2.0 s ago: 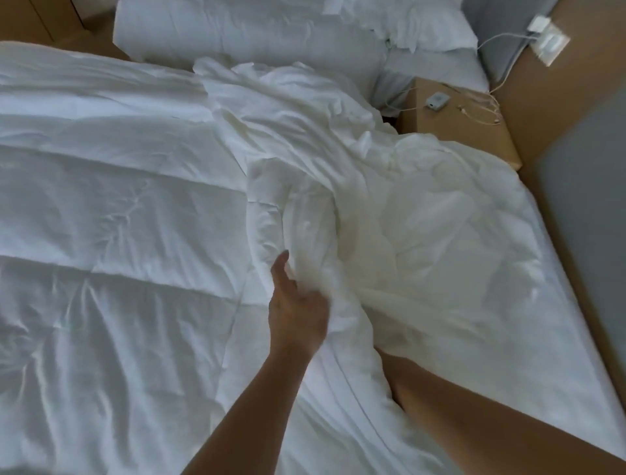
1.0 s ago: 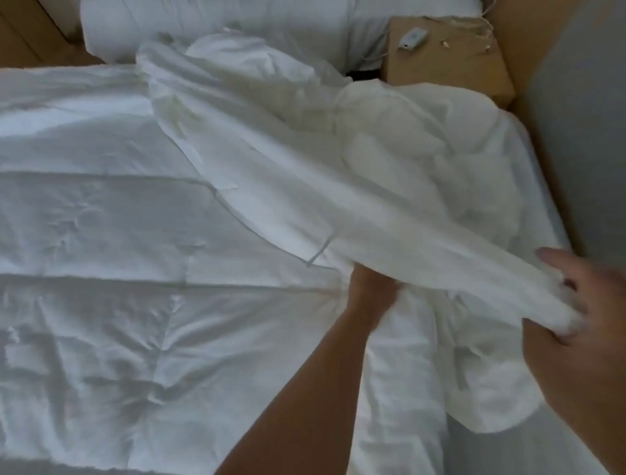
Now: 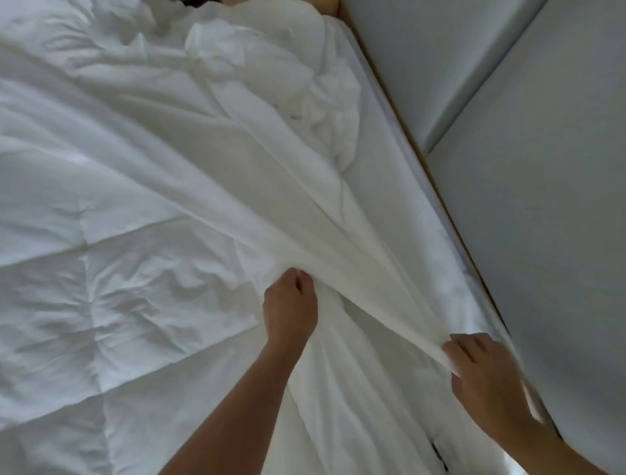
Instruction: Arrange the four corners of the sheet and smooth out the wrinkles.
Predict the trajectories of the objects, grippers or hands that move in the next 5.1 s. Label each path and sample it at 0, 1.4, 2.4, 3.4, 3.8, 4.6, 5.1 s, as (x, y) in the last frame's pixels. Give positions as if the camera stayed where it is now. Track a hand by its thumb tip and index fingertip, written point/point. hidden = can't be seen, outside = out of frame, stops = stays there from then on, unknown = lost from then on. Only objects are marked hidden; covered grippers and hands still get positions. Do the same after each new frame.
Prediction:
white duvet cover sheet: (245, 157) (322, 165) outside outside outside hidden outside
left hand: (301, 274)/(303, 294) (346, 213)/(349, 198) (451, 398)/(492, 306) (419, 310)/(439, 295) (376, 374)/(353, 323) (214, 82)/(209, 71) (255, 10)/(259, 130)
right hand: (475, 381)/(455, 354) (475, 300)/(474, 295) (486, 407)/(484, 369) (466, 234)/(394, 167) (381, 472)/(332, 335) unknown

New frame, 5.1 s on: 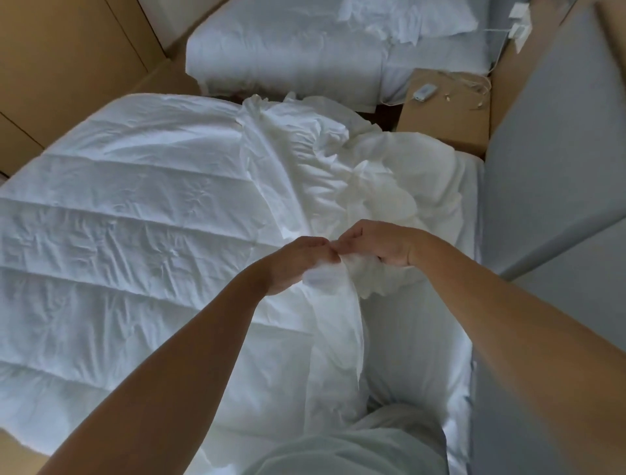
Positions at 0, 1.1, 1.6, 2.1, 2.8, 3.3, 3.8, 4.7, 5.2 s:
white duvet cover sheet: (342, 191) (330, 192) (331, 190) (331, 203) (335, 188) (337, 192) (341, 184) (348, 184) (349, 185)
left hand: (337, 257)/(334, 268) (335, 296)/(347, 269) (336, 243)/(338, 253) (342, 316)/(344, 285) (341, 241)/(344, 241) (341, 305)/(351, 279) (349, 235)/(355, 227) (350, 220)/(354, 233) (373, 268)/(380, 241)
right hand: (327, 246)/(337, 264) (332, 249)/(327, 247) (325, 270)/(324, 258) (348, 243)/(336, 254) (337, 277)/(328, 259) (342, 225)/(338, 238) (354, 263)/(351, 242) (358, 274)/(350, 250) (381, 229)/(369, 227)

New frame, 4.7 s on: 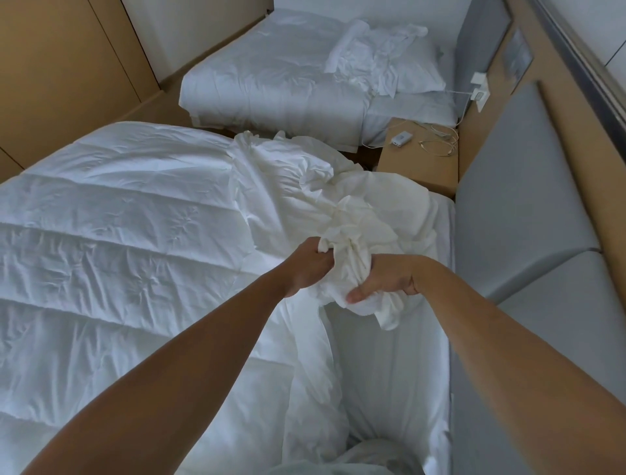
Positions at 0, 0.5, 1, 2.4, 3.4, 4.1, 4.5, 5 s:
white duvet cover sheet: (335, 220) (335, 221) (331, 218) (347, 214) (377, 219) (367, 215) stops
left hand: (335, 254)/(339, 265) (357, 299)/(363, 274) (340, 249)/(351, 250) (369, 248)/(376, 224) (343, 205)/(347, 194) (308, 206)/(305, 192) (311, 211)/(308, 198) (307, 216)/(299, 202)
right hand: (342, 304)/(335, 282) (363, 263)/(353, 260) (342, 301)/(337, 271) (384, 219)/(379, 229) (380, 313)/(379, 324) (463, 215)/(459, 207) (404, 255)/(408, 237) (413, 274)/(407, 264)

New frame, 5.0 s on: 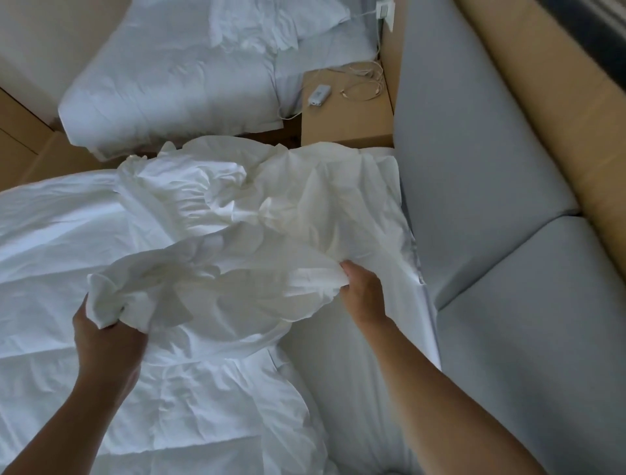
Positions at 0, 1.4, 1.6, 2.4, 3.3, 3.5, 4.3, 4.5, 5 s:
white duvet cover sheet: (259, 240) (204, 348) (203, 379) (105, 426) (160, 404) (144, 417) (159, 404) (169, 385) (178, 374)
left hand: (151, 294)/(137, 275) (87, 391)/(105, 334) (91, 407)/(105, 362) outside/(146, 457) (151, 383)/(177, 375) (121, 439)/(173, 405) (163, 455)/(195, 412) (163, 465)/(204, 412) (169, 450)/(208, 419)
right hand: (353, 286)/(342, 275) outside outside outside/(153, 444) (144, 470)/(150, 435) (159, 421)/(147, 415) outside/(150, 452) (200, 434)/(182, 415) (218, 392)/(210, 395)

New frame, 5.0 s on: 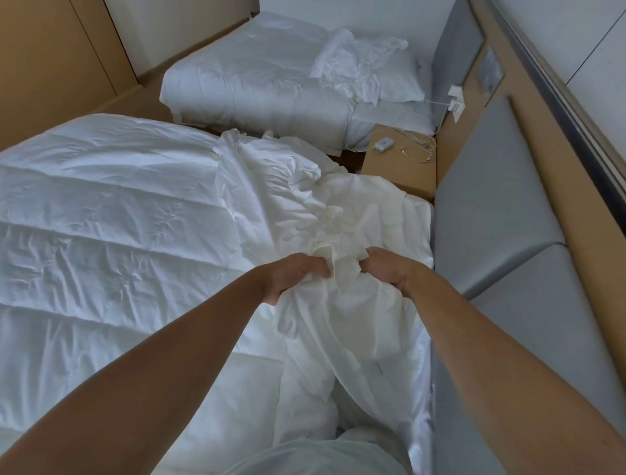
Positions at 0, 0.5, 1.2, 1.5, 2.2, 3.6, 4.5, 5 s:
left hand: (331, 279)/(338, 282) (323, 280)/(328, 279) (328, 287)/(334, 276) (329, 291)/(336, 287) (314, 310)/(332, 300) (319, 284)/(327, 290) (320, 278)/(326, 281) (308, 286)/(318, 281)
right hand: (345, 271)/(339, 272) (337, 307)/(329, 299) (351, 272)/(346, 270) (344, 303)/(332, 295) (344, 280)/(339, 282) (327, 289)/(317, 275) (328, 302)/(318, 294) (328, 305)/(319, 291)

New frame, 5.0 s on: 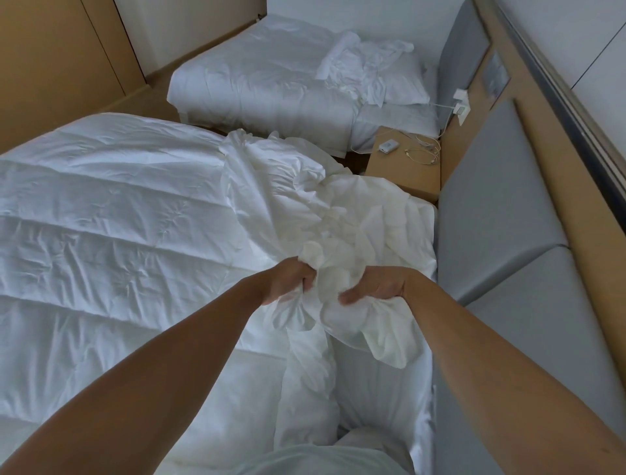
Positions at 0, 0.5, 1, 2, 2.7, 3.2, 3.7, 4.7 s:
white duvet cover sheet: (335, 243) (334, 245) (333, 236) (322, 235) (331, 231) (335, 235) stops
left hand: (312, 283)/(322, 278) (314, 250)/(319, 257) (323, 310)/(339, 297) (337, 322)/(351, 295) (342, 308)/(354, 294) (324, 280)/(329, 279) (350, 320)/(354, 310) (322, 249)/(326, 248)
right hand: (331, 301)/(323, 288) (326, 291)/(320, 290) (357, 264)/(351, 273) (341, 282)/(334, 273) (347, 261)/(346, 261) (346, 310)/(345, 299) (356, 274)/(346, 274) (335, 285)/(323, 275)

